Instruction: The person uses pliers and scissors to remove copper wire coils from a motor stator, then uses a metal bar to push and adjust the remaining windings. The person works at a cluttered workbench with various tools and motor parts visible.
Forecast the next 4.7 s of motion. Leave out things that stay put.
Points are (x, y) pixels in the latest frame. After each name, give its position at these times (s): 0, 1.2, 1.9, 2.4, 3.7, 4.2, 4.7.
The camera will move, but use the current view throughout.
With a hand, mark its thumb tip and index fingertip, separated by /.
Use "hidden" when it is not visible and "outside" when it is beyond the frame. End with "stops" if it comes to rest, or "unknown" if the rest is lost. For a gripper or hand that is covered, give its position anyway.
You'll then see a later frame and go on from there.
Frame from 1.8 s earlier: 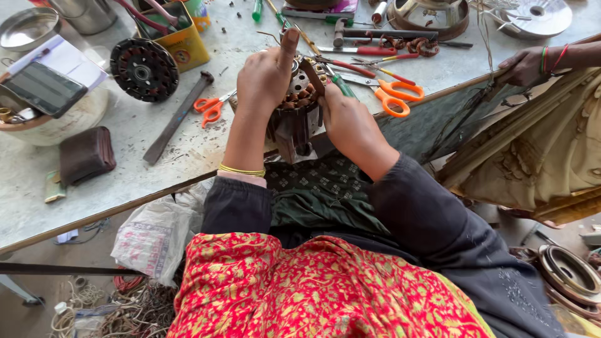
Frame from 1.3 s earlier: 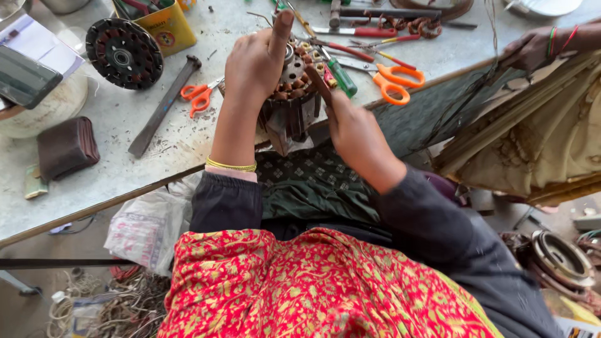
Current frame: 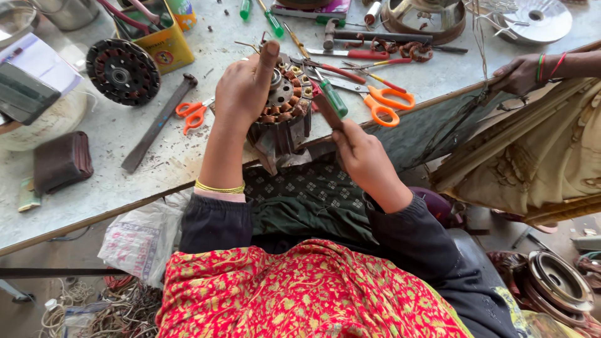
flat rusty metal bar: (330, 115) (310, 111) (307, 112) (293, 98) (299, 104) (309, 118) (303, 111)
left hand: (273, 48)/(271, 69) (275, 54)/(265, 88) (274, 50)/(264, 84) (274, 51)/(266, 78) (271, 46)/(271, 67) (268, 46)/(258, 87) (268, 46)/(267, 72)
right hand: (335, 133)/(338, 131) (326, 134)/(333, 131) (315, 127)/(324, 125) (312, 120)/(317, 117) (312, 129)/(322, 128) (313, 135)/(323, 133) (313, 138)/(322, 135)

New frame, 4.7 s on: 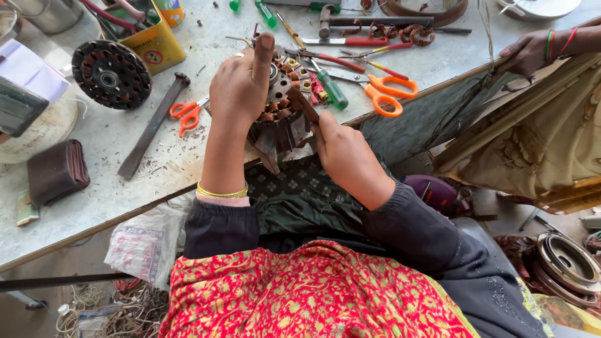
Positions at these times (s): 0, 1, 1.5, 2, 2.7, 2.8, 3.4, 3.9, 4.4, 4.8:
flat rusty metal bar: (305, 107) (373, 145) (359, 156) (357, 159) (323, 135) (313, 139) (328, 130) (305, 113) (305, 105) (311, 109)
left hand: (267, 43)/(267, 68) (297, 125)/(260, 92) (299, 113)/(290, 107) (290, 118)/(283, 113) (292, 125)/(286, 118) (292, 124)/(286, 117) (291, 128)/(284, 119) (296, 126)/(286, 114) (302, 118)/(292, 105) (299, 119)/(290, 103)
right hand: (317, 135)/(326, 132) (379, 161)/(388, 163) (369, 174)/(374, 174) (365, 176)/(370, 173) (341, 172)/(338, 125) (334, 176)/(328, 128) (345, 159)/(345, 111) (327, 161)/(322, 106) (336, 148)/(321, 97) (331, 146)/(321, 99)

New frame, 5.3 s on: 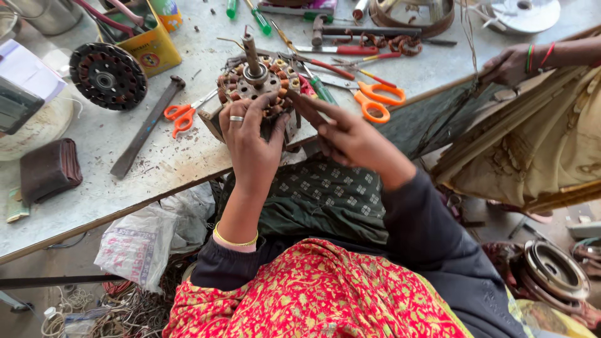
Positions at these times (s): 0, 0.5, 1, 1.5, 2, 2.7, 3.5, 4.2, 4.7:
motor stator with copper coils and shaft: (258, 84) (261, 87) (262, 81) (270, 79) (270, 78) (264, 84) (261, 88) (262, 88) (269, 80)
flat rusty metal bar: (307, 111) (339, 114) (318, 125) (307, 112) (301, 103) (296, 99) (312, 117) (327, 125) (313, 123)
left hand: (285, 118)/(273, 99) (293, 110)/(280, 99) (287, 105)/(277, 98) (293, 114)/(283, 107) (291, 112)/(284, 107) (294, 109)/(283, 108) (290, 113)/(281, 105) (289, 109)/(282, 104) (290, 108)/(283, 102)
right hand: (319, 132)/(301, 95) (352, 143)/(348, 102) (337, 155)/(328, 116) (338, 147)/(322, 107) (326, 146)/(318, 96) (325, 142)/(305, 95) (328, 137)/(314, 105) (336, 149)/(331, 117) (324, 148)/(323, 114)

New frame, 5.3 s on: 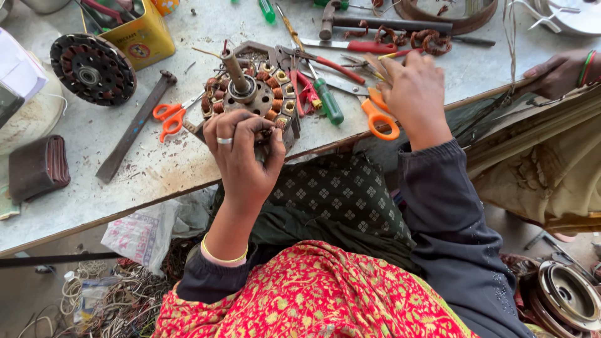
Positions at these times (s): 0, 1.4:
right hand: (378, 87)/(384, 59) (355, 49)/(356, 46)

